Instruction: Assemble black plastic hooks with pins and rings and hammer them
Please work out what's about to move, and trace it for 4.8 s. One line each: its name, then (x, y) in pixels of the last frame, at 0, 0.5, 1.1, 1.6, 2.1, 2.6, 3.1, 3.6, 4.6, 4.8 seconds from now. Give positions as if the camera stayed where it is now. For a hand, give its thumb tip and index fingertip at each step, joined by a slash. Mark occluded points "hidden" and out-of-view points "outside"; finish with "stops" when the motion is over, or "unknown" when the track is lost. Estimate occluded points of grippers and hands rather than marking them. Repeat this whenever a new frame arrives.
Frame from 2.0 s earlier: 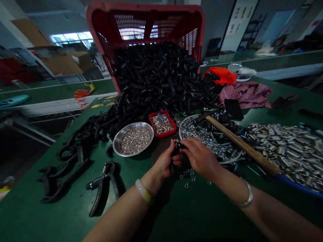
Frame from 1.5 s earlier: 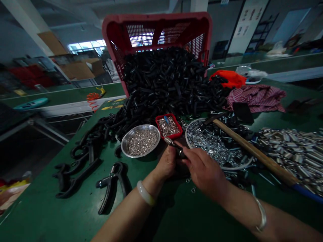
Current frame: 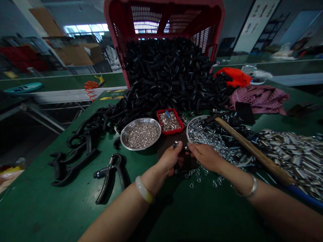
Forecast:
black plastic hook handle with metal bolt: (179, 155) (180, 151) (181, 152) (180, 152) (180, 152) (180, 152) (183, 149) (181, 154) (187, 141) (184, 146)
wooden-handled hammer: (247, 145) (247, 145) (247, 145) (244, 140) (244, 140) (245, 142) (251, 129) (221, 155) (253, 138) (253, 138)
left hand: (182, 139)/(183, 147) (192, 157)/(184, 150) (185, 155)/(180, 139) (169, 124)/(167, 122) (169, 119)/(168, 118) (184, 141)/(180, 141) (186, 155)/(182, 142) (185, 162)/(178, 145) (193, 147)/(179, 134) (143, 121)/(141, 121)
right hand: (189, 145)/(191, 154) (188, 145)/(189, 159) (196, 146)/(196, 142) (238, 142)/(240, 141) (237, 142)/(240, 140) (237, 142)/(239, 139) (246, 139)/(249, 131) (229, 169)/(219, 148) (190, 128)/(185, 133) (185, 131)/(187, 135)

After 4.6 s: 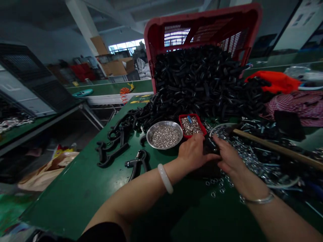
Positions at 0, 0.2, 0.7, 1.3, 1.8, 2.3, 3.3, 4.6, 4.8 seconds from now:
black plastic hook handle with metal bolt: (211, 147) (207, 152) (205, 158) (202, 144) (208, 152) (206, 154) (204, 154) (194, 161) (194, 161)
curved black plastic hook jaw: hidden hidden hidden (192, 126) (204, 141) (206, 144) (204, 145) (202, 148) (202, 148)
left hand: (217, 154)/(202, 139) (167, 124)/(165, 123) (160, 121)/(157, 119) (186, 123)/(191, 131) (201, 132)/(212, 139) (204, 138)/(209, 144) (215, 155)/(204, 147) (189, 131)/(188, 129) (189, 131)/(188, 129)
right hand: (214, 134)/(209, 139) (209, 137)/(210, 142) (205, 145)/(207, 150) (206, 130)/(206, 133) (212, 139)/(215, 144) (210, 144)/(212, 149) (208, 143)/(206, 150) (198, 128)/(196, 127) (197, 127)/(196, 127)

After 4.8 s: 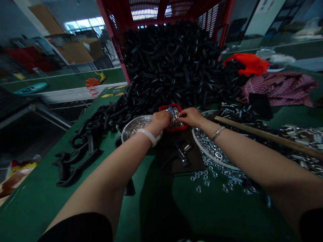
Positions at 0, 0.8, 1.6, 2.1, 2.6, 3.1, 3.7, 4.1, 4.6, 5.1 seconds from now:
wooden-handled hammer: (262, 134) (262, 134) (262, 134) (262, 134) (260, 132) (241, 146) (251, 147) (252, 167) stops
curved black plastic hook jaw: (186, 140) (186, 140) (185, 143) (184, 144) (184, 144) (183, 145) (185, 146) (187, 149) (189, 154) (189, 152)
left hand: (171, 124)/(170, 121) (172, 127)/(172, 124) (179, 144)/(177, 144) (188, 163)/(181, 146) (187, 170)/(179, 142) (187, 171)/(176, 133) (187, 172)/(180, 145) (186, 166)/(180, 148) (174, 140)/(171, 151) (174, 150)/(172, 137)
right hand: (179, 119)/(178, 118) (193, 142)/(193, 143) (195, 148)/(189, 144) (200, 152)/(190, 144) (249, 132)/(246, 130) (245, 152)/(237, 138) (255, 152)/(248, 137) (218, 146)/(210, 137) (189, 147)/(185, 144) (183, 121)/(181, 122)

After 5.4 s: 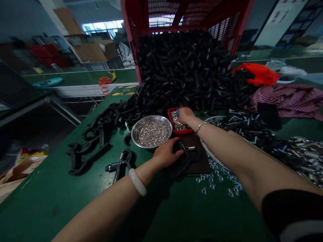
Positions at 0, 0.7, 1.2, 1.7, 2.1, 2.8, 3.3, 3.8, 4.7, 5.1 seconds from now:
small blue-handled tool: (178, 113) (205, 138) (200, 140) (209, 125) (185, 113) (185, 117) stops
left hand: (181, 151)/(179, 138) (182, 151)/(179, 138) (181, 150)/(179, 138) (181, 150)/(177, 138) (161, 139)/(160, 135) (156, 134)/(157, 132) (154, 133)/(154, 132) (156, 135)/(155, 133) (181, 148)/(181, 146) (181, 148)/(181, 146)
right hand: (180, 117)/(179, 115) (195, 143)/(198, 140) (189, 143)/(194, 140) (196, 128)/(200, 125) (182, 124)/(185, 123) (162, 132)/(161, 132) (164, 136)/(161, 133) (163, 131)/(162, 131) (198, 144)/(195, 144) (199, 146)/(196, 145)

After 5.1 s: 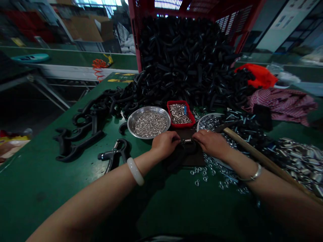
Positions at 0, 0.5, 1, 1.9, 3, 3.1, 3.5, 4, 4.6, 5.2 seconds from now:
right hand: (197, 140)/(194, 139) (193, 138)/(193, 139) (195, 141)/(194, 142) (193, 135)/(195, 139) (185, 138)/(185, 139) (186, 142)/(184, 142) (186, 144)/(183, 144) (185, 144)/(184, 143) (185, 142)/(183, 140) (185, 147)/(179, 146)

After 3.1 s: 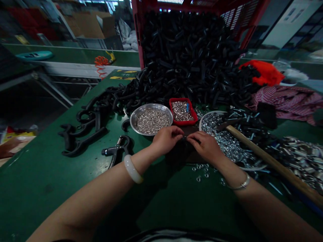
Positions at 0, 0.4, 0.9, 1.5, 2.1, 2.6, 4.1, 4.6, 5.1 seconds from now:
black plastic hook handle with metal bolt: (183, 149) (181, 147) (180, 147) (180, 147) (179, 147) (186, 146) (186, 141) stops
wooden-handled hammer: (265, 157) (265, 157) (265, 157) (265, 157) (265, 157) (265, 157) hidden (254, 145) (239, 160)
left hand: (181, 136)/(183, 134) (178, 140)/(179, 138) (176, 140)/(179, 138) (176, 140)/(179, 138) (177, 140)/(178, 137) (184, 139)/(195, 127) (189, 157)/(190, 142) (187, 161)/(190, 142) (184, 158)/(190, 141)
right hand: (188, 139)/(187, 139) (188, 141)/(185, 141) (187, 141)/(186, 140) (187, 139)/(186, 137) (187, 143)/(182, 143) (196, 148)/(192, 135) unknown

